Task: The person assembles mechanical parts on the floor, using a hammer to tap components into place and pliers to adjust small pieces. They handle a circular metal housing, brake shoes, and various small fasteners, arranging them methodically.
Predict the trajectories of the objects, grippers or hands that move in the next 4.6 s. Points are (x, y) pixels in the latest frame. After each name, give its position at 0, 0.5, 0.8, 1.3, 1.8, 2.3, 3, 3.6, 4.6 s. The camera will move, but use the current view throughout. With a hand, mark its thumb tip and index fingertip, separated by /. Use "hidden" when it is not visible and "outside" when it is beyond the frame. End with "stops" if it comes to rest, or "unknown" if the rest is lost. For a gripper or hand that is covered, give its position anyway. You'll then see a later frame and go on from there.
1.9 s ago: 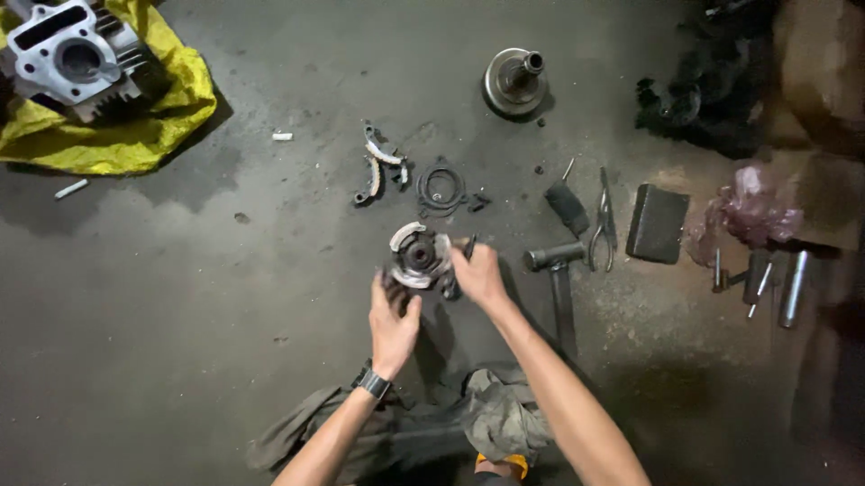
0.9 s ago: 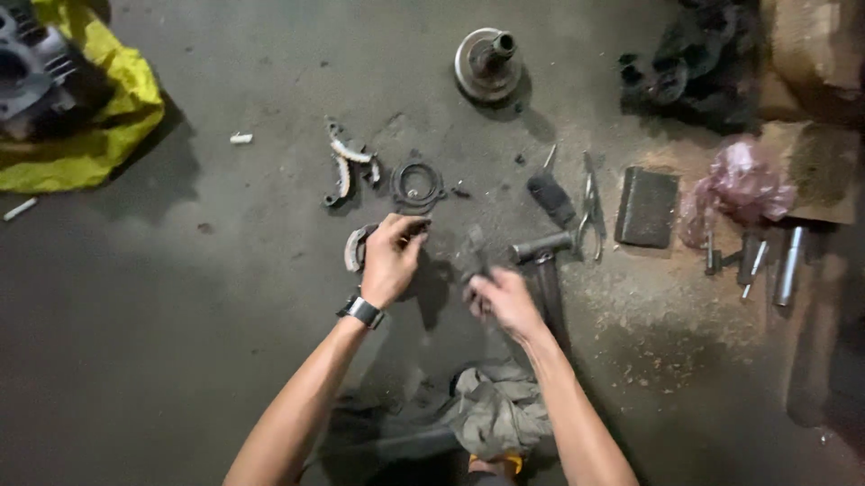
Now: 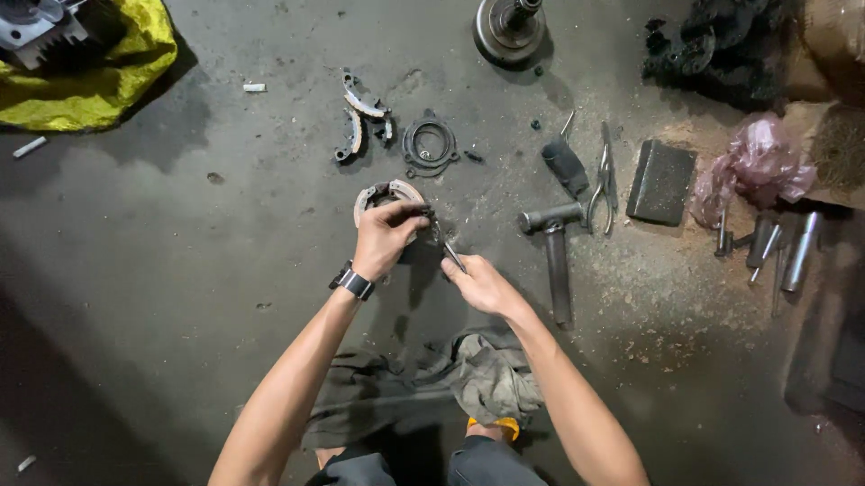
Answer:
small dark spring: (423, 211) hidden hidden hidden hidden (409, 189) hidden hidden hidden
left hand: (421, 221)/(422, 207) (421, 233)/(429, 219) (421, 232)/(430, 217) (422, 221)/(429, 209) (405, 211)/(409, 191) (405, 198)/(409, 186) (415, 232)/(422, 214) (418, 227)/(423, 212) (411, 223)/(422, 210)

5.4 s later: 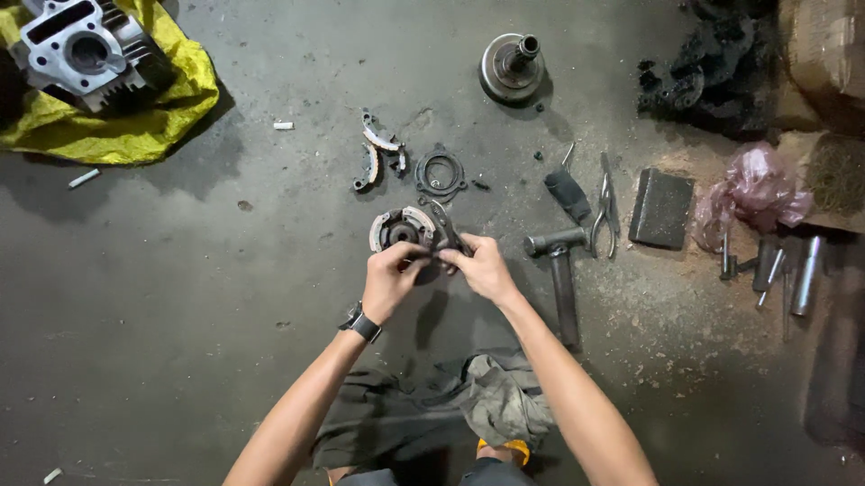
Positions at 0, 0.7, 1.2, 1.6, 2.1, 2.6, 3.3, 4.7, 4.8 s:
round clutch assembly with shoes: (403, 238) (417, 247) (425, 245) (425, 244) (426, 246) (435, 249) (441, 247) (430, 240) (430, 239)
bent-nose metal pliers: (447, 228) (464, 233) (489, 234) (470, 254) (462, 241) (520, 227) (513, 241) (446, 240) (447, 239)
left hand: (425, 261)/(424, 252) (390, 256)/(386, 249) (422, 270)/(430, 255) (424, 271)/(434, 255) (419, 273)/(424, 256) (429, 224)/(432, 206) (441, 189)/(440, 168) (420, 228)/(428, 211) (419, 227)/(428, 209)
right hand: (443, 253)/(440, 250) (463, 250)/(462, 244) (480, 232)/(483, 223) (453, 243)/(456, 241) (446, 238)/(449, 235) (522, 218)/(520, 221) (499, 245)/(493, 241) (441, 253)/(451, 271) (441, 252)/(450, 272)

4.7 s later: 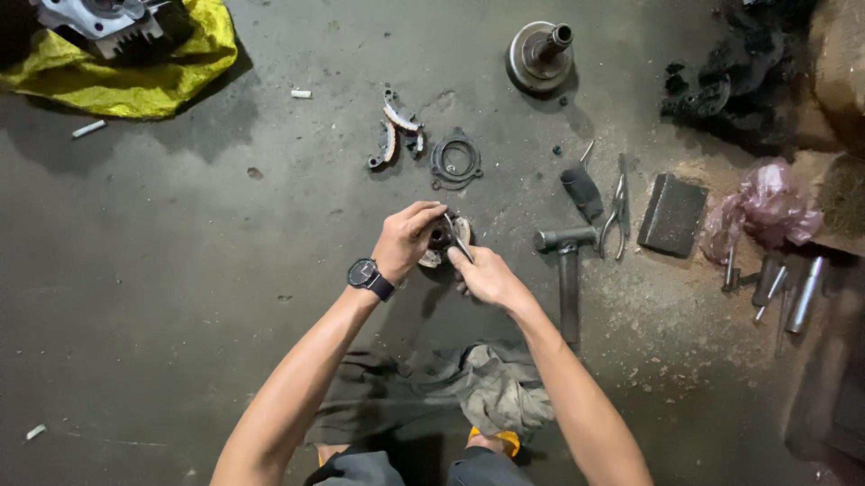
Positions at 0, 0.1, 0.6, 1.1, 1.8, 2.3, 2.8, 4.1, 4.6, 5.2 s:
bent-nose metal pliers: (457, 239) (458, 239) (457, 240) (462, 250) (458, 250) (452, 244) (455, 246) (473, 240) (491, 210) (487, 214)
left hand: (433, 225)/(443, 208) (431, 224)/(443, 206) (432, 219)/(444, 203) (427, 212)/(434, 196) (426, 204)/(425, 193) (428, 215)/(429, 201) (428, 232)/(440, 215) (430, 217)/(430, 204) (446, 240)/(447, 222) (450, 251)/(448, 237)
right hand: (451, 252)/(459, 271) (451, 251)/(457, 272) (449, 255)/(448, 265) (458, 261)/(461, 279) (452, 259)/(458, 280) (447, 258)/(457, 274) (451, 261)/(462, 273) (469, 259)/(460, 264) (474, 233)/(470, 228) (478, 232)/(469, 227)

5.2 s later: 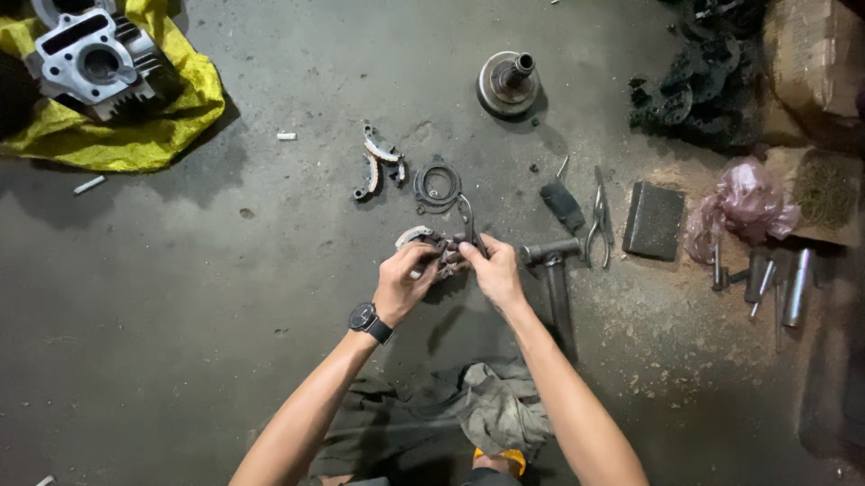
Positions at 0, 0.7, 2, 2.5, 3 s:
bent-nose metal pliers: (470, 227) (477, 233) (446, 261) stops
left hand: (436, 265)/(433, 251) (419, 235)/(421, 222) (421, 245)/(427, 230) stops
right hand: (463, 245)/(454, 241) (470, 250)/(460, 251) (446, 273)/(451, 277) (436, 283)/(443, 286) (436, 280)/(444, 290)

